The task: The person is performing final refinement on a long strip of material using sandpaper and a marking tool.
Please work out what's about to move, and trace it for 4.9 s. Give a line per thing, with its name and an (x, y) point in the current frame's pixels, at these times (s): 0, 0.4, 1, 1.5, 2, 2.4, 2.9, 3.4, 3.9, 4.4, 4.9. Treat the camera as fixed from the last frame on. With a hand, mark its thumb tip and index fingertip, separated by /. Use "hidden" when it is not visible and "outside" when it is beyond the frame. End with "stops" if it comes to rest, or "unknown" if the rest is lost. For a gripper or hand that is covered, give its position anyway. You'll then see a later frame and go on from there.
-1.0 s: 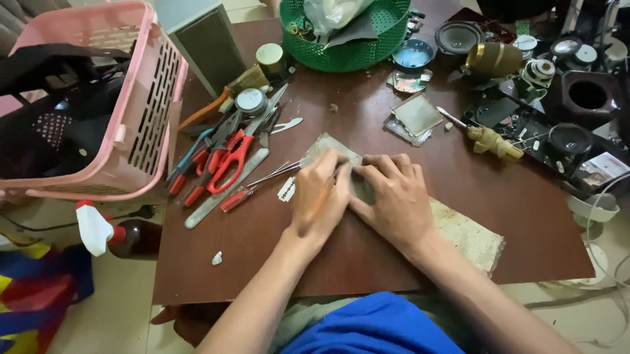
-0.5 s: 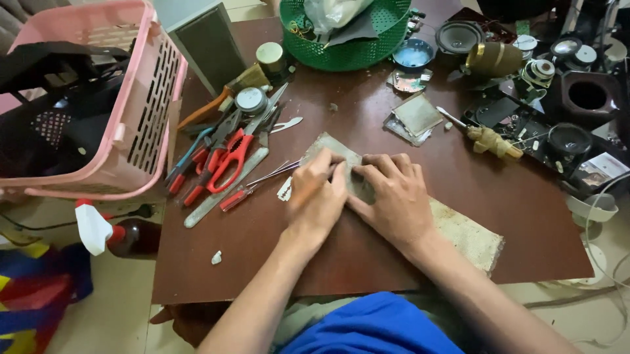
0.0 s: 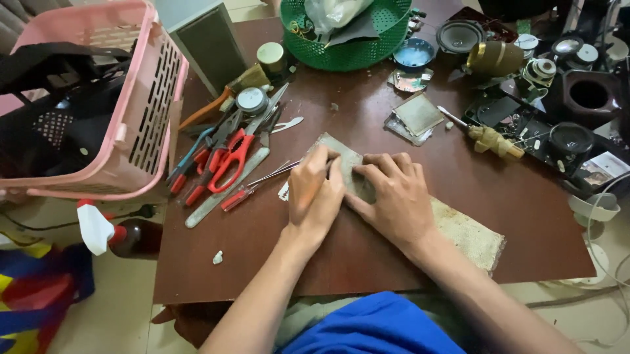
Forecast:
wooden-handled knife: (313, 191) (314, 190) (326, 199) (328, 199) (335, 200) (336, 201) (327, 199) (327, 198) (323, 189) (331, 195) (284, 185)
left hand: (337, 160)/(338, 160) (339, 160)/(340, 159) (346, 166)/(349, 165) (351, 168)/(354, 166) (340, 170)/(346, 164) (341, 171)/(345, 164) (353, 168)/(353, 167) (350, 165)/(351, 163) (346, 159)/(347, 158) (351, 161)/(353, 161) (351, 175)/(348, 173)

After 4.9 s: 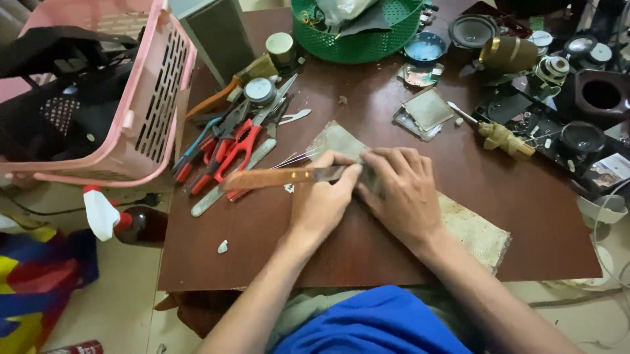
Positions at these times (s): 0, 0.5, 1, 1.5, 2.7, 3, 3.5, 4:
wooden-handled knife: (290, 176) (300, 204) (334, 198) (338, 198) (337, 210) (334, 211) (330, 207) (324, 208)
left hand: (358, 168)/(356, 166) (340, 171)/(344, 165) (344, 160)/(348, 155) (351, 161)/(353, 157) (352, 167)/(355, 164) (351, 174)/(355, 168) (352, 170)/(352, 166) (345, 168)/(347, 163)

